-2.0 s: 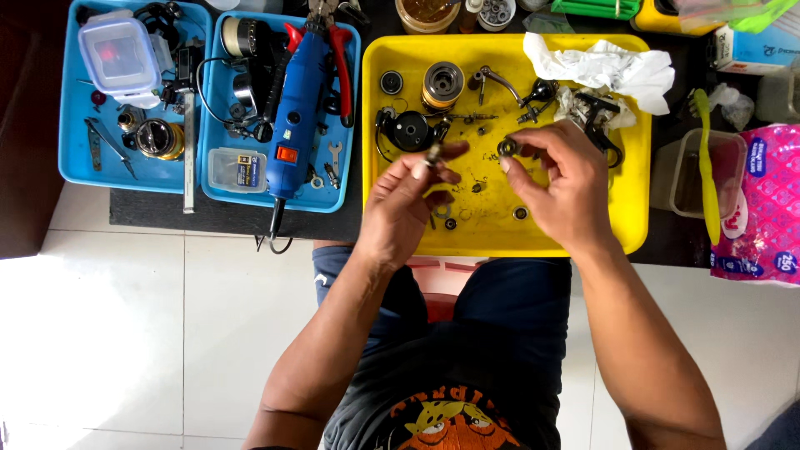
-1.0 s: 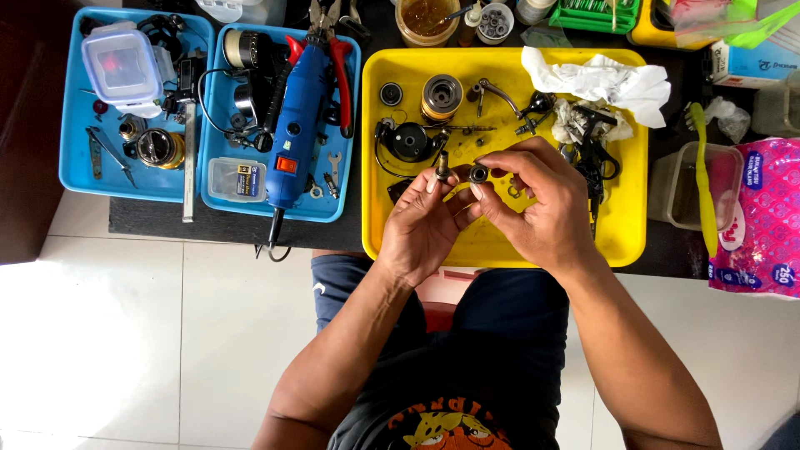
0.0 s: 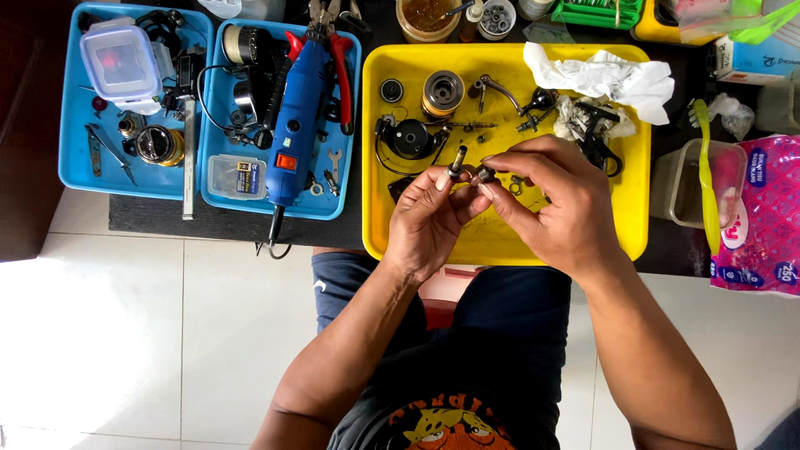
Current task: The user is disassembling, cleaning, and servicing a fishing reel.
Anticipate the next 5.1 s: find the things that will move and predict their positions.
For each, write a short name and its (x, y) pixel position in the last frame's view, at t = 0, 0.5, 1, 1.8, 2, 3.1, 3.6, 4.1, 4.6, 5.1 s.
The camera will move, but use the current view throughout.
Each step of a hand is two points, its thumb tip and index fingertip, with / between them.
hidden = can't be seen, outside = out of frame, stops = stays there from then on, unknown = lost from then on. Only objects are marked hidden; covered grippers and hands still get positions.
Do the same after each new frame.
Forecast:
metal pinion gear shaft: (458, 161) (462, 165) (465, 168) (473, 175) (474, 176) (473, 175) (412, 164) (408, 167) (401, 178) (412, 204)
silver cylindrical roller bearing: (482, 175) (478, 180) (474, 183) (472, 186) (474, 186) (473, 188) (436, 176) (433, 183) (432, 192) (446, 218)
small black plastic collar: (486, 174) (481, 178) (480, 183) (482, 186) (484, 185) (492, 185) (492, 159) (505, 157) (524, 153) (524, 153)
left hand: (443, 177)/(461, 176) (447, 182)/(461, 178) (450, 180)/(462, 178) (453, 185)/(465, 181) (453, 186)/(464, 182) (453, 186)/(463, 184) (403, 176)/(417, 175) (398, 179)/(417, 182) (399, 187)/(417, 190) (407, 206)/(425, 212)
right hand: (486, 184)/(485, 158) (484, 184)/(485, 167) (491, 188)/(483, 174) (492, 194)/(488, 178) (494, 193)/(492, 179) (501, 194)/(503, 178) (497, 162)/(498, 155) (476, 173)/(480, 163) (741, 418)/outside (673, 403)/(616, 436)

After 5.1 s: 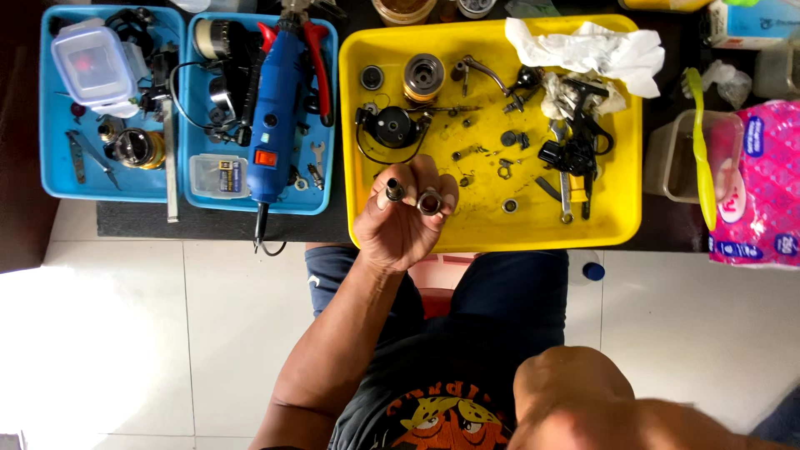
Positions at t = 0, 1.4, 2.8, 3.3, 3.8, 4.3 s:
metal pinion gear shaft: (394, 190) (390, 145) (400, 161) stops
silver cylindrical roller bearing: (430, 202) (485, 146) (487, 176) (482, 191) (475, 192) (484, 193)
left hand: (388, 192)/(407, 197) (382, 156)/(399, 161) (388, 173)/(404, 176) stops
right hand: (640, 385)/(588, 420) (492, 158)/(503, 140) (511, 218)/(482, 182) (497, 234)/(484, 188) (489, 226)/(484, 181) (501, 228)/(478, 191)

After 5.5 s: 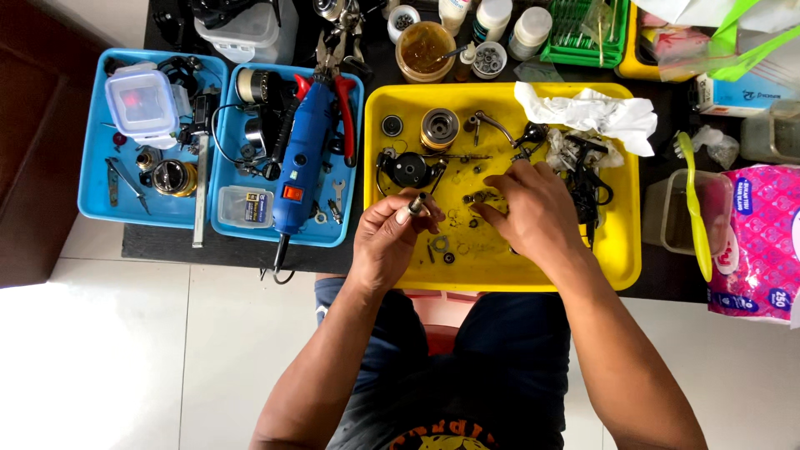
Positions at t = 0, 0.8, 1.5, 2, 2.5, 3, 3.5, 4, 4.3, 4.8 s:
metal pinion gear shaft: (416, 204) (419, 206) (422, 217) (430, 208) (434, 206) (425, 198) (434, 188) (451, 207) (461, 209) (468, 224)
crumpled white tissue: (589, 114) (597, 113) (456, 201) (466, 211) (480, 204) (576, 129) (585, 110) (600, 129) stops
left hand: (407, 214)/(423, 217) (412, 216)/(425, 215) (411, 219)/(424, 220) (420, 219)/(432, 211) (429, 218)/(442, 213) (414, 206)/(428, 205) (423, 199)/(431, 198) (435, 210)/(444, 209) (441, 215)/(448, 215) (453, 228)/(458, 226)
right hand: (482, 203)/(488, 184) (602, 124)/(637, 93) (483, 197)/(474, 188) (482, 200)/(481, 191) (490, 204)/(495, 190) (566, 138)/(569, 150) (582, 124)/(615, 91) (460, 216)/(461, 180) (458, 221)/(458, 205) (464, 233)/(466, 217)

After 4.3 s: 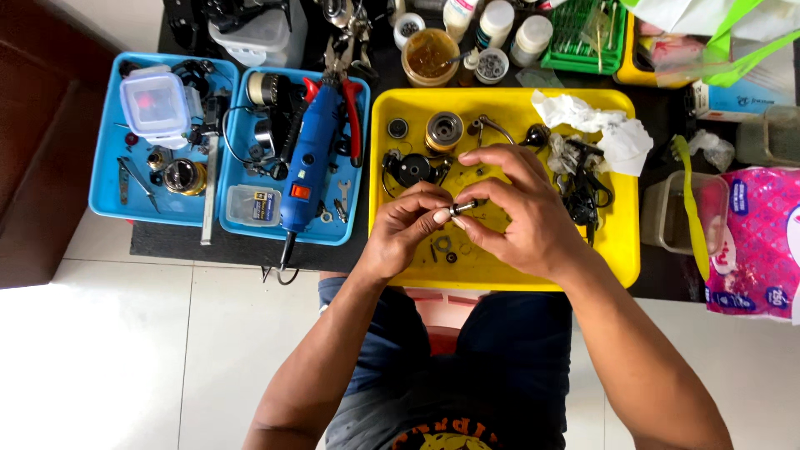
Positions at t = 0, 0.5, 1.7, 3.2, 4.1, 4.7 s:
metal pinion gear shaft: (464, 206) (470, 221) (477, 228) stops
left hand: (445, 212)/(451, 213) (456, 225)/(461, 223) (461, 233)/(459, 228) (466, 227)/(465, 231) (466, 224)/(465, 234) (473, 224)/(469, 240)
right hand: (461, 218)/(462, 202) (467, 229)/(469, 214) (470, 238)/(476, 223) (478, 232)/(479, 217) (465, 234)/(469, 213) (474, 244)/(473, 218)

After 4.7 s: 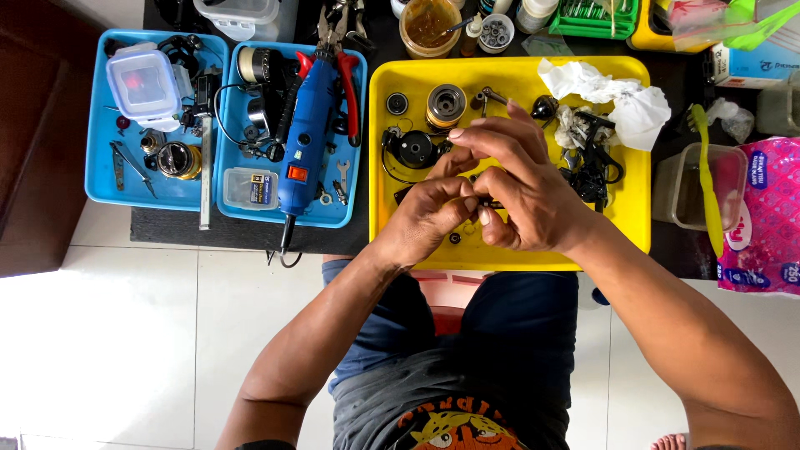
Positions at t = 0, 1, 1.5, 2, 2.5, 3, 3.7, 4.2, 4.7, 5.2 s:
metal pinion gear shaft: (489, 202) (488, 202) (488, 198) (488, 191) (485, 197) (485, 195) (451, 181) (457, 186) (471, 205) (480, 211)
left hand: (479, 201)/(475, 218) (470, 197)/(492, 190) (468, 195)/(474, 207) (468, 192)/(475, 204) (468, 196)/(468, 206) (468, 194)/(468, 206) (433, 186)/(435, 190) (439, 197)/(438, 196) (451, 218)/(449, 207) (460, 221)/(460, 204)
right hand: (480, 222)/(479, 195) (477, 207)/(477, 186) (470, 208)/(477, 191) (479, 200)/(484, 186) (478, 207)/(483, 191) (496, 197)/(499, 191) (483, 212)/(483, 196) (468, 224)/(473, 209) (496, 216)/(499, 178) (502, 211)/(503, 194)

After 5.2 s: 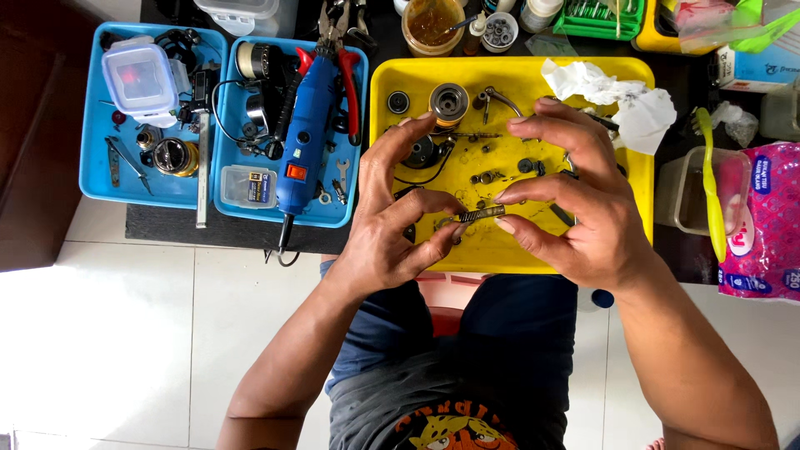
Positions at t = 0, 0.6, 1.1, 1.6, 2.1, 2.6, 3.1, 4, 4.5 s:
metal pinion gear shaft: (480, 214) (445, 195) (440, 197) (477, 209) (490, 223) (490, 240) (487, 243) (489, 215) (457, 181)
left hand: (460, 224)/(460, 207) (428, 208)/(425, 199) (424, 209)/(421, 198) (452, 219)/(455, 209) (462, 230)/(465, 214) (469, 251)/(474, 227) (463, 247)/(473, 228) (469, 228)/(473, 213) (442, 196)/(442, 190)
right hand: (503, 214)/(504, 197) (464, 211)/(467, 204) (472, 217)/(476, 210) (502, 222)/(501, 186) (518, 231)/(512, 209) (524, 251)/(518, 230) (519, 262)/(515, 234) (515, 218)/(509, 196) (619, 110)/(643, 76)

